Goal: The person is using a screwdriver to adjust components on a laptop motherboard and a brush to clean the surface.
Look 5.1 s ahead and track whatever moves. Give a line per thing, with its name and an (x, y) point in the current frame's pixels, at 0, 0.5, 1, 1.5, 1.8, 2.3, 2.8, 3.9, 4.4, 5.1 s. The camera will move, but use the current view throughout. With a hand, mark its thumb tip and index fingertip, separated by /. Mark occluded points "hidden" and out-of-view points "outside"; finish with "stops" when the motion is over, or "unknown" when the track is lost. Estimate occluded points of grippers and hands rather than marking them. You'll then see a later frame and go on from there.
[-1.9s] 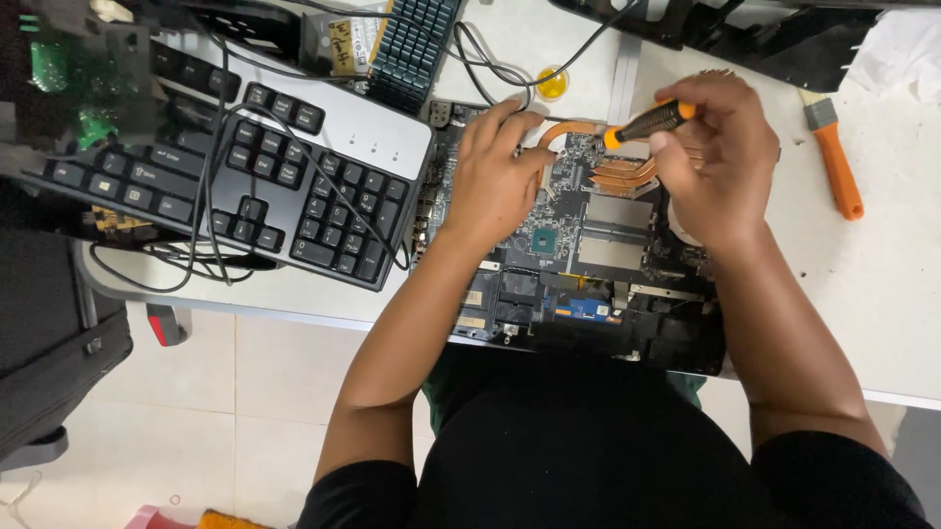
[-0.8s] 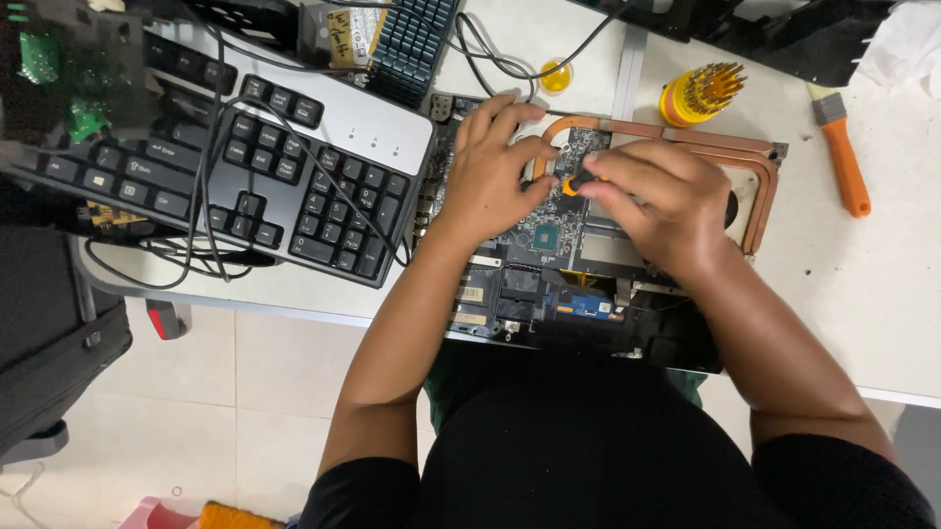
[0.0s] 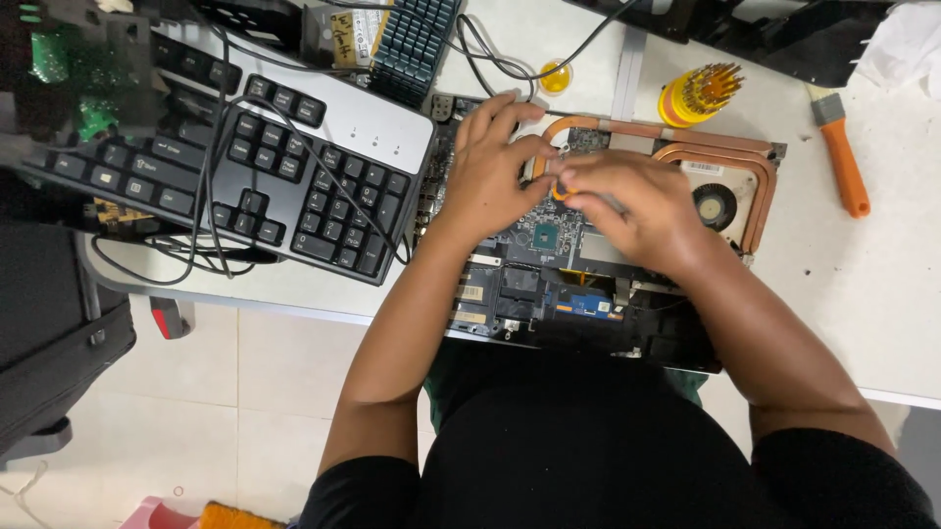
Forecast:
orange and black screwdriver: (562, 190) (571, 185) (563, 192) (570, 188) (573, 185) (575, 184) (573, 188) (572, 174) (570, 172) (581, 163)
left hand: (551, 179)/(553, 161) (554, 180)/(553, 158) (554, 178)/(553, 159) (552, 180)/(554, 158) (557, 180)/(591, 141) (584, 201)/(592, 171) (572, 196)/(586, 163) (583, 186)/(575, 160) (582, 200)/(569, 165) (576, 190)/(578, 161)
right hand: (566, 202)/(567, 185) (573, 192)/(581, 176) (559, 211)/(570, 190) (575, 192)/(576, 184) (595, 188)/(580, 167) (576, 190)/(572, 178) (581, 182)/(573, 175) (574, 184)/(574, 152) (570, 185)/(572, 146) (587, 168)/(594, 120)

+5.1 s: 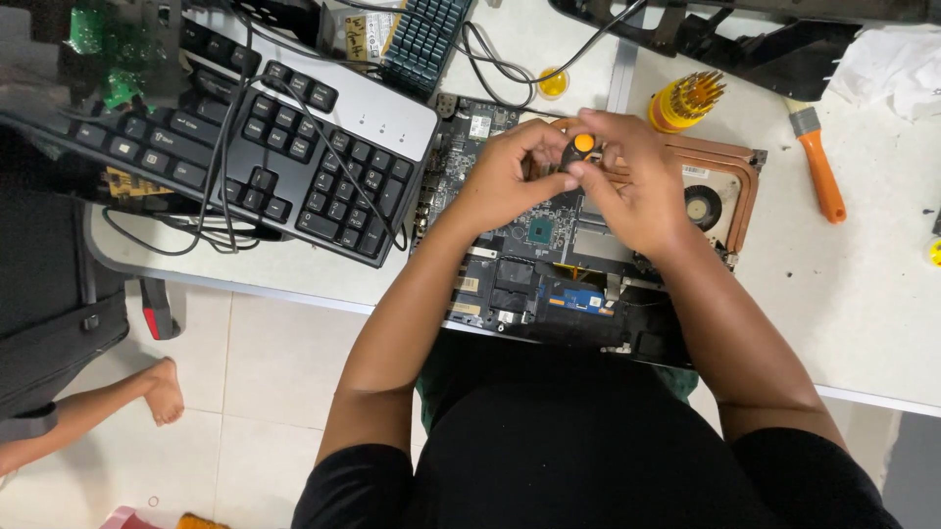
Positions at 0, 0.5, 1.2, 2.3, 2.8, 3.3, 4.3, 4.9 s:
orange and black screwdriver: (575, 154) (569, 160) (588, 136) (624, 129) (599, 148) (581, 157) stops
left hand: (570, 182)/(572, 154) (559, 173)/(582, 157) (551, 189)/(549, 187) (553, 191)/(547, 192) (550, 194)/(553, 180) (540, 194)/(551, 181) stops
right hand: (580, 158)/(587, 111) (577, 154)/(575, 122) (590, 131)/(614, 84) (636, 118)/(666, 74) (605, 151)/(628, 106) (583, 160)/(601, 121) (603, 159)/(602, 135) (588, 163)/(597, 129)

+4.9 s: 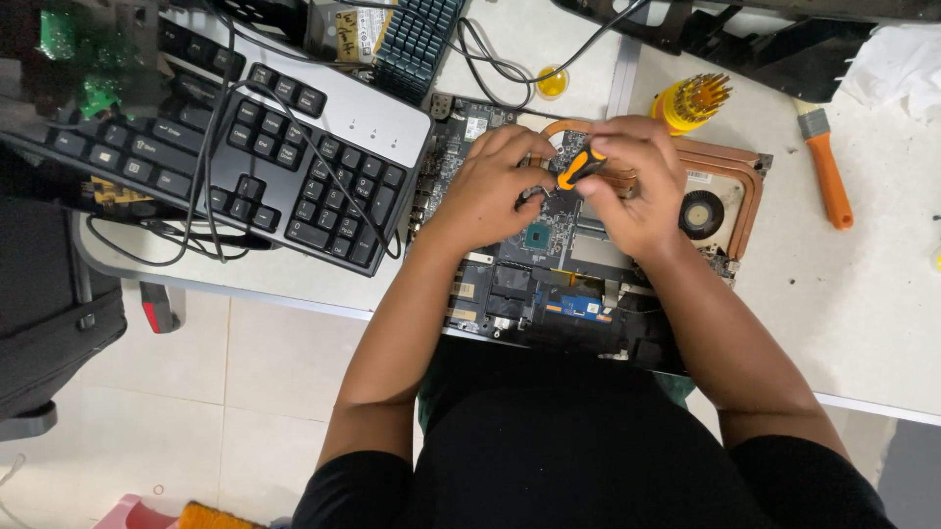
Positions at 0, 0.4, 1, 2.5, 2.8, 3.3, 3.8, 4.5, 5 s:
orange and black screwdriver: (576, 170) (575, 175) (620, 154) (573, 178) (573, 178) (567, 186) (571, 190) (570, 181) (576, 180)
right hand: (586, 175)/(597, 140) (599, 177)/(588, 154) (631, 154)/(664, 115) (573, 180)/(578, 152) (572, 184)/(580, 158) (569, 194)/(562, 176) (586, 198)/(577, 175) (580, 185)/(579, 164) (596, 185)/(587, 162)

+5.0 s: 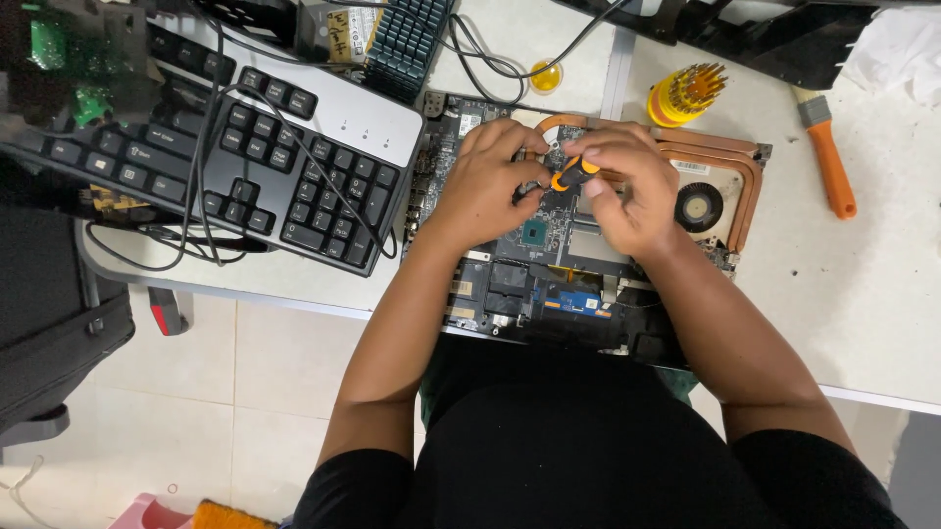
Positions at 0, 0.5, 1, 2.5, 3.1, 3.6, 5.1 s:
orange and black screwdriver: (569, 175) (569, 173) (565, 176) (624, 133) (606, 145) (591, 156) (576, 167)
left hand: (536, 193)/(540, 187) (536, 193)/(540, 188) (536, 192)/(540, 187) (550, 169)/(545, 172) (539, 188)/(542, 186) (543, 181)/(541, 186) (538, 189)/(539, 191)
right hand: (589, 179)/(580, 156) (595, 173)/(581, 154) (588, 177)/(571, 153) (634, 130)/(659, 98) (624, 135)/(646, 106) (599, 150)/(633, 118) (573, 171)/(604, 141)

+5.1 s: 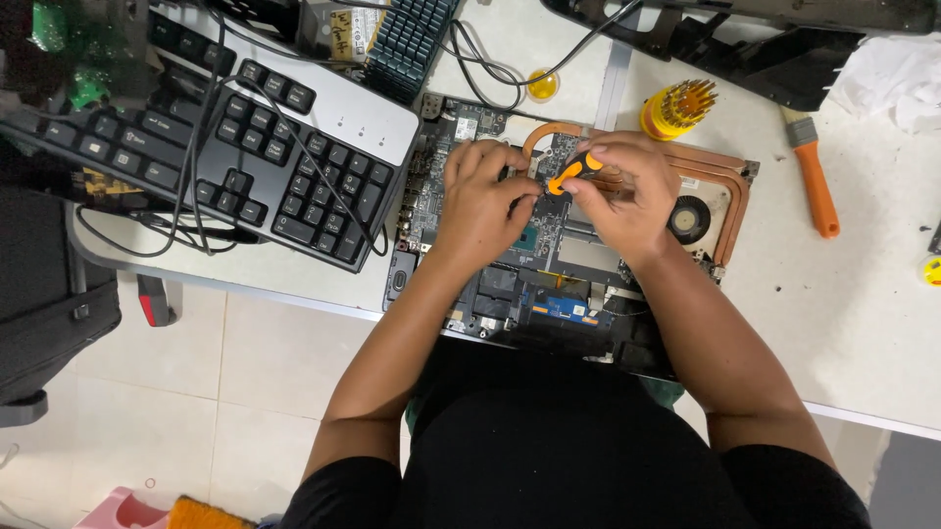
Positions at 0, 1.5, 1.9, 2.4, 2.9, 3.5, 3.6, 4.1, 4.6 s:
left hand: (532, 195)/(533, 197) (558, 196)/(580, 169) (554, 191)/(578, 173) (551, 191)/(575, 176) (521, 189)/(533, 192) (536, 198)/(535, 196) (536, 198)/(533, 194) (523, 196)/(532, 193) (528, 203)/(534, 195)
right hand: (566, 179)/(597, 150) (559, 206)/(585, 178) (592, 180)/(584, 170) (591, 185)/(582, 166) (594, 187)/(585, 164) (582, 182)/(584, 165) (599, 177)/(598, 158) (607, 176)/(593, 170) (580, 196)/(584, 180)

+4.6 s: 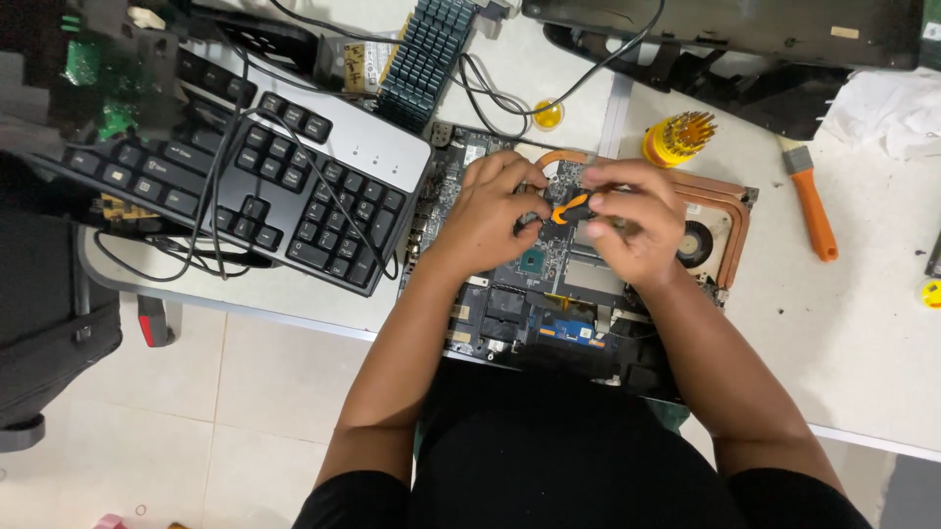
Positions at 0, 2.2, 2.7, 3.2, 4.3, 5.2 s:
orange and black screwdriver: (570, 210) (710, 436) (628, 218) (586, 215) (588, 206) (569, 212)
right hand: (587, 220)/(591, 205) outside (642, 235)/(674, 213) (592, 223)/(611, 202) (600, 208)/(613, 188) (581, 219)/(579, 199)

